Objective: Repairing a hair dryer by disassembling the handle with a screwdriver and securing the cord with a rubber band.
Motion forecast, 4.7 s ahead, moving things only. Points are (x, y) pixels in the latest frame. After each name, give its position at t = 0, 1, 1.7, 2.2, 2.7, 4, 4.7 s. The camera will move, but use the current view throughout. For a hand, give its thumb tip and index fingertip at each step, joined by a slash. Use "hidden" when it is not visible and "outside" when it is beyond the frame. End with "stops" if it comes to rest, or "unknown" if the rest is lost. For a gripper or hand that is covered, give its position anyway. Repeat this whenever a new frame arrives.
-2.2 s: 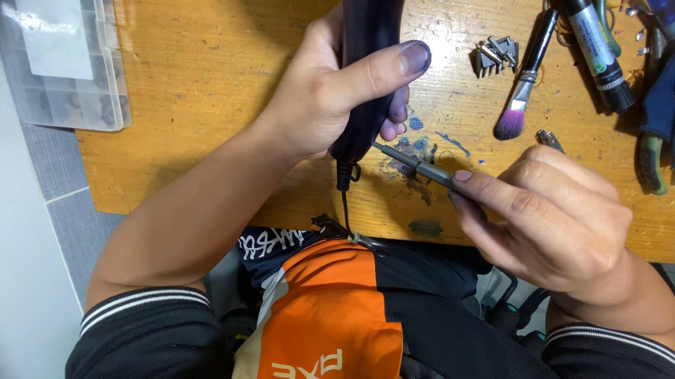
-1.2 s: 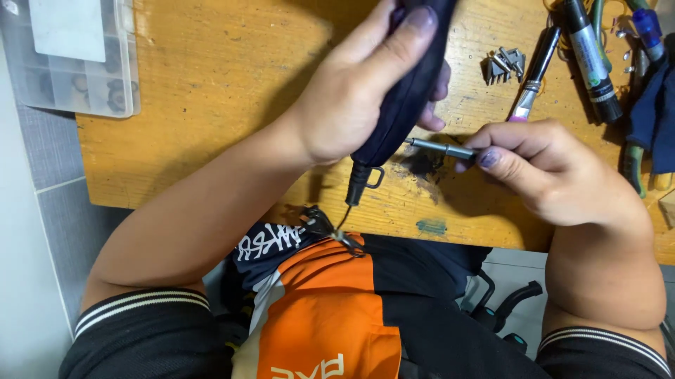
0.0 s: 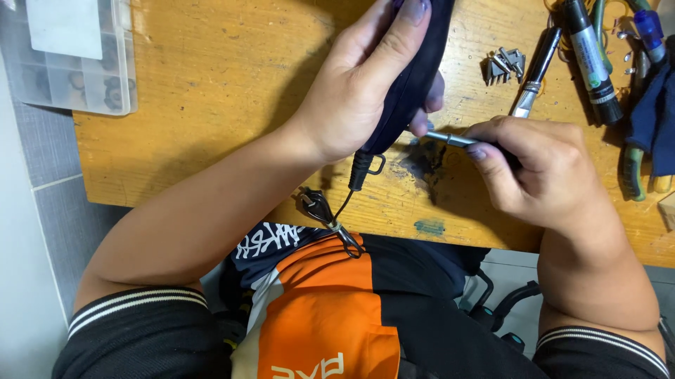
dark purple hair dryer: (413, 72) (416, 73) (416, 76) (415, 63) (453, 27) (402, 75) (409, 80)
gray precision screwdriver: (470, 143) (468, 138) (467, 136) (471, 136) (506, 131) (482, 167) (482, 157)
left hand: (420, 13)/(440, 28) (424, 23)/(436, 51) (423, 21)/(431, 54) (394, 34)/(436, 58) (444, 52)/(451, 90) (378, 161)/(421, 179) (379, 153)/(434, 177)
right hand: (474, 145)/(470, 143) (465, 144)/(471, 135) (463, 137)/(473, 127) (460, 139)/(471, 128) (510, 131)/(509, 119) (483, 167)/(482, 152) (503, 156)/(482, 140)

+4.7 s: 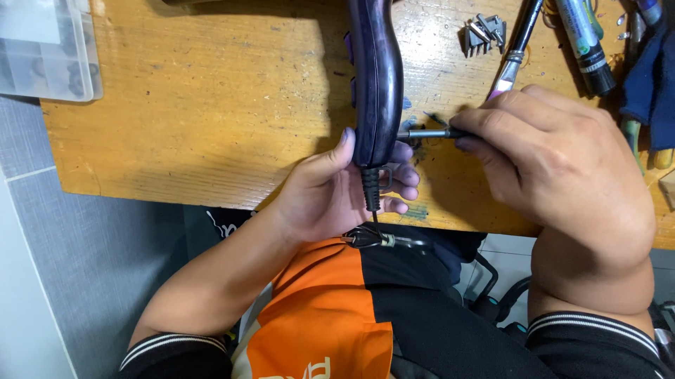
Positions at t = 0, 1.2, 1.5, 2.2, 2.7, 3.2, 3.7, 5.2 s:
dark purple hair dryer: (376, 53) (362, 44) (361, 37) (353, 31) (354, 33) (362, 37) (380, 44) (373, 45)
gray precision screwdriver: (458, 133) (506, 158) (476, 131) (464, 124) (460, 124) (460, 128) (452, 134) (454, 118)
left hand: (350, 132)/(408, 156) (358, 147)/(383, 128) (392, 156)/(385, 119) (381, 131)/(371, 101) (382, 130)/(371, 105) (385, 133)/(371, 101) (394, 142)/(375, 112) (386, 144)/(364, 127)
right hand: (480, 131)/(457, 115) (521, 168)/(534, 144) (493, 135)/(494, 122) (476, 131)/(471, 119) (461, 137)/(467, 118) (459, 137)/(471, 124) (469, 136)/(455, 124) (451, 120)/(462, 110)

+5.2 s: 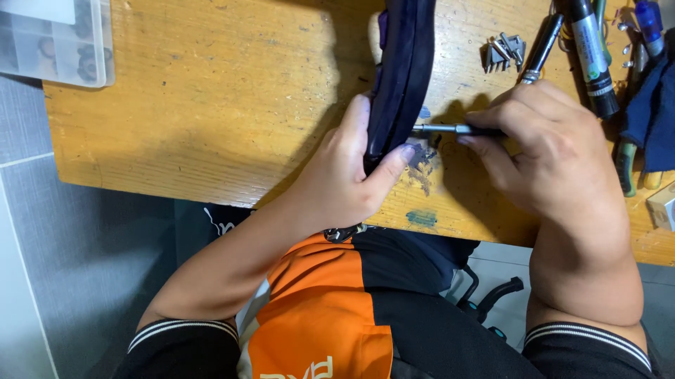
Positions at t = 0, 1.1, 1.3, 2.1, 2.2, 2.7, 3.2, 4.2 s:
dark purple hair dryer: (405, 53) (412, 62) (406, 61) (408, 63) (410, 63) (406, 62) (407, 65) (414, 65)
left hand: (409, 151)/(387, 133) (411, 154)/(399, 131) (408, 155)/(394, 133) (414, 156)/(395, 132) (414, 157)/(395, 129) (419, 159)/(390, 137) (423, 162)/(380, 137) (427, 172)/(390, 131)
right hand: (467, 131)/(479, 122) (473, 141)/(462, 119) (461, 131)/(481, 125) (466, 135)/(479, 125) (460, 131)/(484, 124) (477, 128)/(480, 115) (458, 137)/(474, 105) (472, 134)/(467, 108)

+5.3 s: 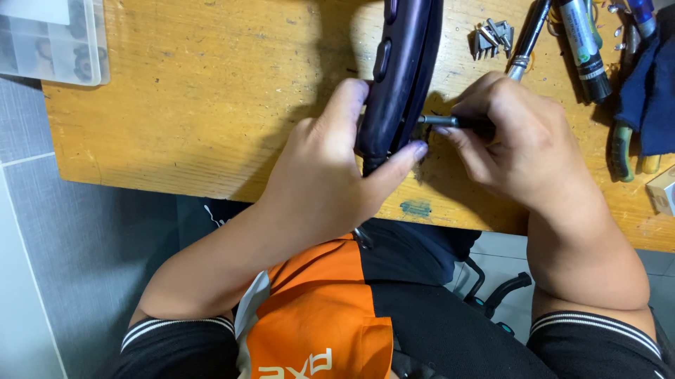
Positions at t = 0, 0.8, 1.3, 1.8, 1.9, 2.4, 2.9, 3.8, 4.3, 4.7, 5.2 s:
dark purple hair dryer: (407, 53) (366, 40) (369, 31) (516, 53) (534, 68) (569, 102) (571, 119) (567, 119) (562, 118) (570, 112) (556, 112)
gray precision screwdriver: (464, 122) (481, 107) (565, 99) outside outside outside outside outside (672, 197) hidden hidden
left hand: (416, 155)/(383, 123) (360, 103)/(335, 72) (346, 106)/(335, 64) (347, 97)/(364, 41) (363, 95)/(382, 48) (393, 102)/(403, 77) (391, 124)/(405, 82) (419, 111)/(401, 138) (421, 106)/(390, 135) (389, 130)/(408, 94) (398, 116)/(367, 121)
right hand: (452, 126)/(471, 112) (450, 104)/(481, 99) unknown

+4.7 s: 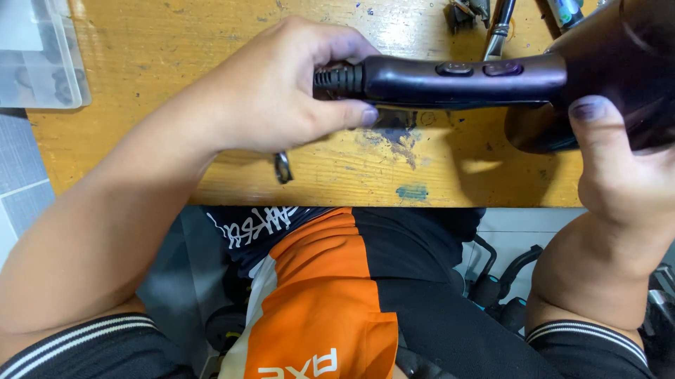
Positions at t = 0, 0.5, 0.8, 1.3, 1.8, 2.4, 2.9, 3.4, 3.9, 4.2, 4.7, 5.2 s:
dark purple hair dryer: (548, 76) (534, 78) (531, 73) (446, 33) (428, 53) (432, 55) (418, 60) (409, 53) (381, 49) (381, 45) (386, 44) (400, 48)
gray precision screwdriver: hidden hidden hidden (428, 218) (420, 182) (427, 177) (427, 174) (421, 165) (374, 169) (373, 168) (386, 169) (398, 190)
left hand: (369, 117)/(383, 78) (376, 102)/(346, 110) (368, 135)/(339, 131) (374, 152)/(380, 133) (379, 152)/(384, 125) (389, 154)/(385, 125) (393, 154)/(385, 120) (390, 137)/(379, 99) (377, 115)/(370, 75) (378, 114)/(367, 76) (384, 116)/(369, 80) (383, 129)/(384, 91)
right hand: (592, 96)/(649, 43) (581, 93)/(641, 41) (584, 78)/(604, 23) (397, 172)/(414, 130) (381, 161)/(407, 133) (389, 163)/(428, 128) (392, 155)/(414, 99) (401, 127)/(397, 79) (382, 122)/(356, 104) (387, 125)/(354, 104) (398, 134)/(378, 107) (394, 164)/(394, 154)

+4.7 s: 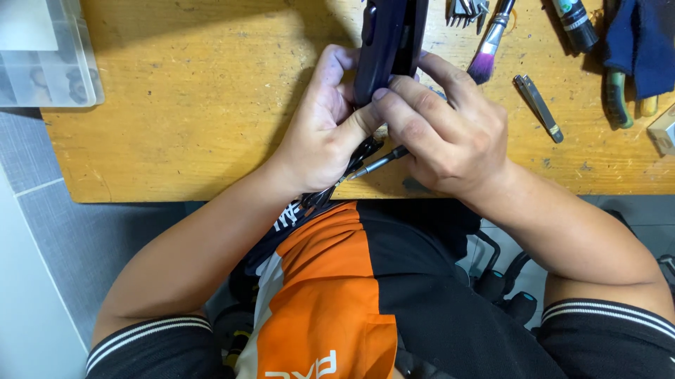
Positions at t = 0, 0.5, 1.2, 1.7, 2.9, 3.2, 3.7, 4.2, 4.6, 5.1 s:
dark purple hair dryer: (390, 34) (404, 37) (377, 38) (379, 39) outside outside outside outside outside outside
gray precision screwdriver: (392, 156) (405, 176) (479, 147) (438, 97) (523, 83) (487, 82) (466, 83) (471, 41) (460, 51) (461, 43)
small silver screw: hidden hidden hidden hidden (435, 62) (417, 69) (406, 80) (409, 75) (412, 70) (388, 50)
left hand: (389, 105)/(373, 71) (388, 117)/(389, 81) (383, 116)/(383, 76) (376, 105)/(396, 85) outside/(403, 18) outside/(409, 42) outside/(413, 53) outside/(418, 44) (420, 5)/(424, 55) outside/(404, 23)
right hand: (404, 121)/(383, 96) (401, 150)/(400, 141) (451, 109)/(466, 104) (420, 47)/(425, 44) (446, 69)/(442, 56) (424, 70)/(428, 66) (413, 69)/(416, 70) (408, 79)/(419, 70) (411, 87)/(433, 77) (492, 50)/outside

